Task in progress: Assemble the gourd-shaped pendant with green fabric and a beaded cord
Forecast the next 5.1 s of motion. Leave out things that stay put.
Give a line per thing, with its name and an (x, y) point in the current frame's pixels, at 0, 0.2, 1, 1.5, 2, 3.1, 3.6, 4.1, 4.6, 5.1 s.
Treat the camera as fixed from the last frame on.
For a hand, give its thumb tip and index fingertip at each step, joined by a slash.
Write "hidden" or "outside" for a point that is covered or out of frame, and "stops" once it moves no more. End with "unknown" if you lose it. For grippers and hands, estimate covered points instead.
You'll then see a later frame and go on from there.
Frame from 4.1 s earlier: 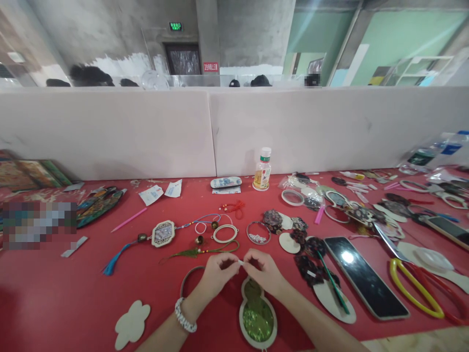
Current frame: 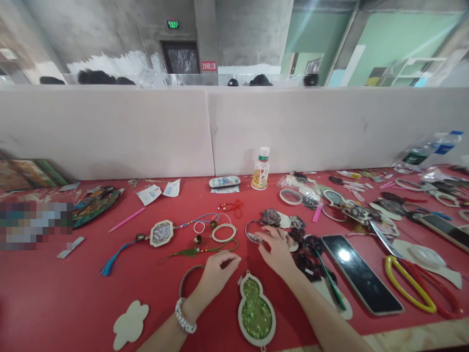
thin ring with white paper scraps: (256, 232) (256, 232) (256, 233) (255, 241) (252, 246) stops
small white tape piece: (241, 258) (241, 258) (241, 259) (241, 258) (241, 258) (240, 255) (242, 257) (242, 259) (247, 263) (249, 277)
left hand: (238, 259)/(241, 266) (238, 259)/(242, 265) (238, 261)/(242, 263) (238, 261)/(242, 263) (238, 260)/(242, 261) (237, 260)/(242, 260) (237, 262)/(243, 260) (238, 263)/(243, 264) (242, 271)/(248, 266) (248, 288)/(251, 281)
right hand: (264, 244)/(255, 235) (263, 246)/(254, 237) (263, 245)/(258, 242) (256, 252)/(255, 253) (251, 251)/(251, 252) (244, 258)/(239, 255) (244, 257)/(243, 258) (247, 259)/(244, 261) (255, 261)/(253, 265) (268, 302)/(264, 309)

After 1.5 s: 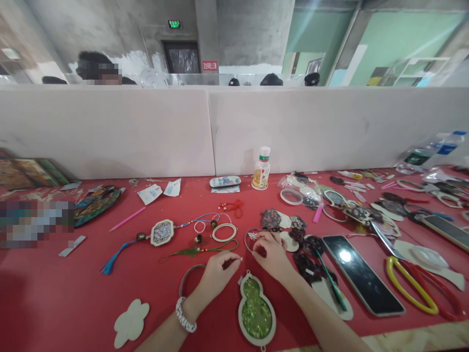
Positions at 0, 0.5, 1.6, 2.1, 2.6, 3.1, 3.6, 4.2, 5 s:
small white tape piece: (241, 258) (241, 257) (240, 255) (242, 257) (242, 258) (247, 263) (249, 277) (251, 278) hidden
left hand: (239, 260)/(243, 262) (238, 259)/(243, 261) (238, 260)/(242, 259) (237, 261)/(244, 260) (239, 263)/(244, 264) (242, 271)/(248, 266) (249, 288)/(252, 281) (245, 290)/(250, 286) (226, 259)/(232, 256)
right hand: (256, 252)/(256, 253) (251, 251)/(251, 251) (244, 257)/(240, 255) (244, 257)/(244, 257) (247, 259)/(245, 261) (255, 261)/(254, 264) (268, 301)/(264, 309) (266, 295)/(264, 297) (265, 299)/(266, 300)

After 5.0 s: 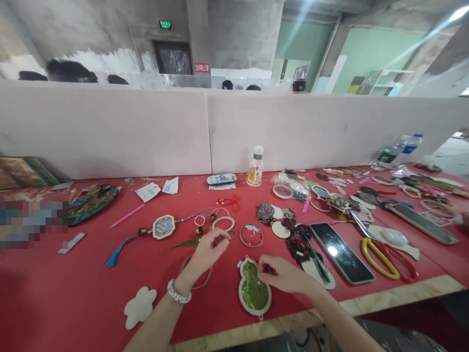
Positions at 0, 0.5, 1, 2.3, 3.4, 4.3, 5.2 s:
thin tape roll with green core: (196, 271) (196, 271) (197, 268) (245, 237) (239, 242) (222, 232) (227, 242)
small white tape piece: hidden hidden hidden hidden hidden (264, 225) (249, 240)
left hand: (228, 243)/(233, 241) (228, 293)/(228, 290) (188, 306)/(203, 292) (248, 243)/(252, 245) (239, 249)/(238, 257) (211, 231)/(209, 246) (235, 252)/(235, 253)
right hand: (263, 276)/(263, 277) (263, 273)/(265, 274) (263, 274)/(267, 274) (253, 241)/(249, 240) (249, 248)/(247, 253) (269, 226)/(269, 233) (249, 239)/(253, 240)

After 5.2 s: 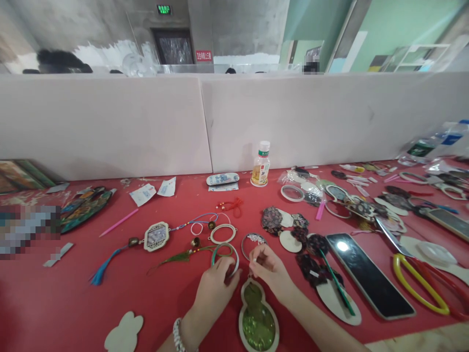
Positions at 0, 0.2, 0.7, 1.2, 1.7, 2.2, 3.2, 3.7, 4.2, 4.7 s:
small white tape piece: (251, 262) (251, 262) (249, 265) (242, 266) (244, 271) stops
left hand: (235, 272)/(235, 273) (236, 272)/(235, 271) (246, 276)/(244, 269) (237, 264)/(240, 275) (239, 267)/(239, 279) (240, 269)/(238, 282) (244, 271)/(242, 282) (246, 271)/(243, 285) (245, 275)/(246, 284) (241, 271)/(243, 280)
right hand: (252, 262)/(256, 260) (251, 263)/(256, 261) (247, 271)/(250, 263) (252, 265)/(250, 272) (246, 268)/(249, 271) (243, 275)/(248, 277) (246, 270)/(249, 277) (247, 270)/(251, 279) (250, 274)/(251, 279) (247, 270)/(248, 275)

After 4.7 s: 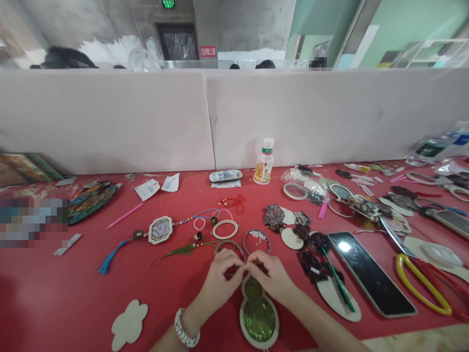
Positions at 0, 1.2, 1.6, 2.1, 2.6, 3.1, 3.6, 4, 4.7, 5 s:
left hand: (243, 265)/(244, 273) (244, 268)/(246, 276) (246, 266)/(249, 272) (246, 278)/(250, 275) (247, 273)/(251, 274) (245, 270)/(247, 272) (244, 267)/(243, 266) (244, 266)/(235, 260) (244, 267)/(235, 267) (242, 265)/(237, 263)

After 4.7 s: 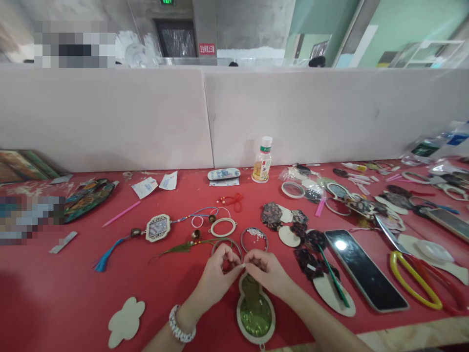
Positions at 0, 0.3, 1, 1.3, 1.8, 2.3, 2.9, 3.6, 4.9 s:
left hand: (241, 264)/(232, 264) (239, 262)/(234, 260) (243, 265)/(242, 267) (241, 264)/(244, 268) (238, 259)/(242, 265) stops
right hand: (245, 265)/(246, 269) (244, 262)/(246, 265) (245, 260)/(247, 266) (245, 261)/(246, 266) (245, 259)/(248, 264) (244, 261)/(248, 266) (247, 255)/(251, 261) (246, 259)/(245, 256) (247, 257)/(246, 262)

